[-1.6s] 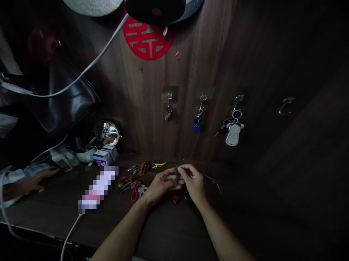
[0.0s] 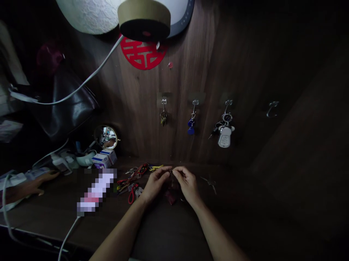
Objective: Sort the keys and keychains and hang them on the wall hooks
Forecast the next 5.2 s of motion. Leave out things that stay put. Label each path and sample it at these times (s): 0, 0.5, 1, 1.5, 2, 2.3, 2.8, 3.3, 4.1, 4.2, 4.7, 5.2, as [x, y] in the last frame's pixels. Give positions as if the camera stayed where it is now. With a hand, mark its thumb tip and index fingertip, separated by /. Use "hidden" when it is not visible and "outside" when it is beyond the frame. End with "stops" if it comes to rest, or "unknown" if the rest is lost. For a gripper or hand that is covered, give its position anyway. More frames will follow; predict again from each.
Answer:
small bunch of dark metal keys: [171, 178] [164, 171] [162, 127] [163, 116] stops
small bunch of brass keys: hidden [160, 184] [160, 184] [160, 184] [160, 184] [160, 184] [160, 184] [160, 184] [158, 184] [159, 185] [160, 180] [164, 176]
left hand: [171, 173]/[172, 168] [166, 161]/[165, 164] [161, 119]/[161, 122] [162, 108]/[162, 111] [158, 118]/[160, 117] [156, 135]/[158, 134] [154, 162]/[156, 160] [156, 179]/[160, 175] [158, 176]/[161, 177] [159, 174]/[161, 175] [158, 174]/[162, 171] [161, 178]/[162, 170]
right hand: [175, 171]/[173, 173] [179, 169]/[177, 171] [177, 169]/[176, 172] [178, 169]/[176, 172] [177, 168]/[176, 172] [177, 169]/[176, 171] [175, 170]/[175, 172] [172, 173]/[171, 175] [167, 176]/[167, 177] [165, 179]/[164, 177] [167, 177]/[166, 176] [171, 172]/[171, 172]

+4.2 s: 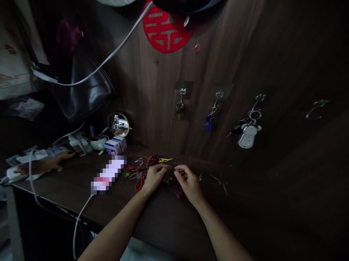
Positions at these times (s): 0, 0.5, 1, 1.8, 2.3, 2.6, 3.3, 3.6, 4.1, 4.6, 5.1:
small bunch of brass keys: [168, 177] [170, 173] [175, 169] [174, 167] [174, 167] [173, 167] [171, 166] [174, 169] [175, 171] [172, 163] [177, 113]
left hand: [170, 166]/[171, 168] [170, 166]/[172, 164] [173, 171]/[173, 163] [170, 168]/[172, 162] [169, 167]/[171, 161] [169, 167]/[172, 162] [170, 169]/[173, 160] [171, 170]/[175, 163] [172, 169]/[174, 168] [172, 160]/[171, 161] [179, 106]/[179, 108]
right hand: [176, 172]/[175, 170] [178, 170]/[177, 170] [183, 166]/[183, 166] [186, 165]/[181, 165] [183, 168]/[181, 164] [180, 170]/[179, 170] [186, 166]/[185, 164] [181, 170]/[178, 166] [182, 170]/[179, 170] [185, 169]/[182, 165] [185, 169]/[181, 168]

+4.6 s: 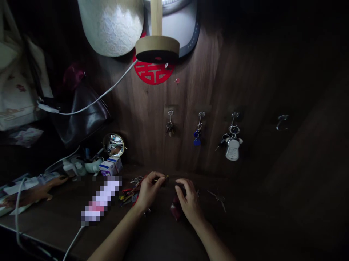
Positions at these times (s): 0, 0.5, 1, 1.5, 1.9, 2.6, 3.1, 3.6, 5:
small bunch of brass keys: [166, 181] [167, 133] [170, 127] stops
bunch of round-headed silver keys: [219, 199] [219, 199] [219, 199] [219, 199] [219, 199] [219, 199] [218, 199] [218, 199] [171, 195]
left hand: [165, 178]/[165, 180] [167, 127]/[167, 129] [169, 121]/[169, 123] [164, 133]/[165, 130] [156, 155]/[156, 152] [162, 189]/[164, 185] [165, 199]/[170, 199] [165, 199]/[170, 199] [172, 199]/[173, 194]
right hand: [178, 187]/[176, 183] [179, 187]/[175, 187] [180, 186]/[175, 188] [180, 187]/[176, 188] [178, 187]/[175, 188] [186, 182]/[183, 182] [203, 177]/[202, 177] [216, 190]/[216, 188] [173, 191]/[171, 192]

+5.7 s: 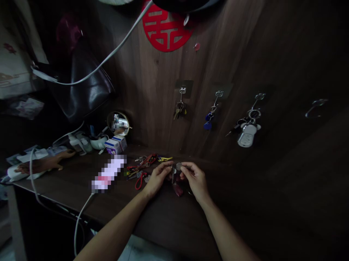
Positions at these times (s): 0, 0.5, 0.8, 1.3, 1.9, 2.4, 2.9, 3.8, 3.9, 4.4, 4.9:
bunch of round-headed silver keys: [176, 170] [178, 167] [178, 166] [176, 167] [169, 159] [177, 113] [181, 108] [177, 112] stops
left hand: [172, 168]/[174, 163] [176, 172]/[176, 168] [173, 170]/[175, 166] [172, 169]/[172, 170] [172, 152]/[170, 155] [178, 105]/[177, 108] [184, 98]/[183, 101] [167, 124]/[169, 124] [165, 131]/[167, 130] [152, 157]/[155, 156] [144, 178]/[147, 176]

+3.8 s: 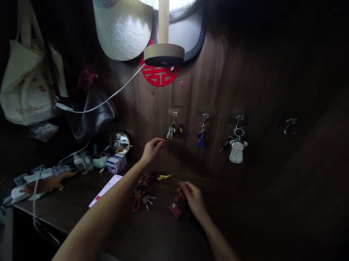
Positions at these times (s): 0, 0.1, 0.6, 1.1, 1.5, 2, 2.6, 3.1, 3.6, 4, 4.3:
bunch of square-headed silver keys: [148, 200] [148, 200] [148, 200] [148, 200] [147, 200] [170, 187] [176, 187] [174, 189] [178, 188] [178, 187] [176, 186]
left hand: [163, 143]/[165, 142] [162, 149]/[163, 148] [150, 174]/[152, 174] [142, 197]/[145, 195] [148, 195]/[151, 192] [171, 183]/[168, 180] [175, 185]/[174, 182] [182, 195]/[177, 186] [176, 188]/[177, 186] [173, 184]/[175, 190] [172, 183]/[173, 187]
right hand: [181, 183]/[178, 185] [181, 183]/[177, 185] [179, 184]/[177, 185] [178, 185]/[176, 186] [178, 185]/[175, 187] [173, 192]/[172, 184] [177, 185]/[178, 186] [176, 186]/[182, 192] [180, 182]/[185, 188] stops

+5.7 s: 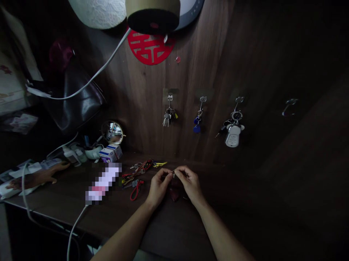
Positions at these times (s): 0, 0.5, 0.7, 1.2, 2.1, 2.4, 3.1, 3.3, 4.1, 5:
bunch of square-headed silver keys: [173, 175] [165, 154] [166, 136] [171, 113] [170, 114] stops
left hand: [173, 174]/[173, 175] [165, 148]/[164, 150] [166, 131]/[165, 131] [171, 106]/[171, 108] [170, 118]/[168, 120] [168, 141]/[166, 143] [160, 175]/[161, 176] [156, 180]/[159, 180] [128, 172]/[130, 168] [149, 188]/[154, 186]
right hand: [176, 171]/[175, 173] [179, 168]/[178, 171] [180, 168]/[178, 171] [182, 167]/[180, 171] [182, 167]/[180, 171] [180, 168]/[179, 171] [178, 169]/[177, 172] [178, 169]/[177, 172] [181, 169]/[181, 171] [191, 166]/[191, 168]

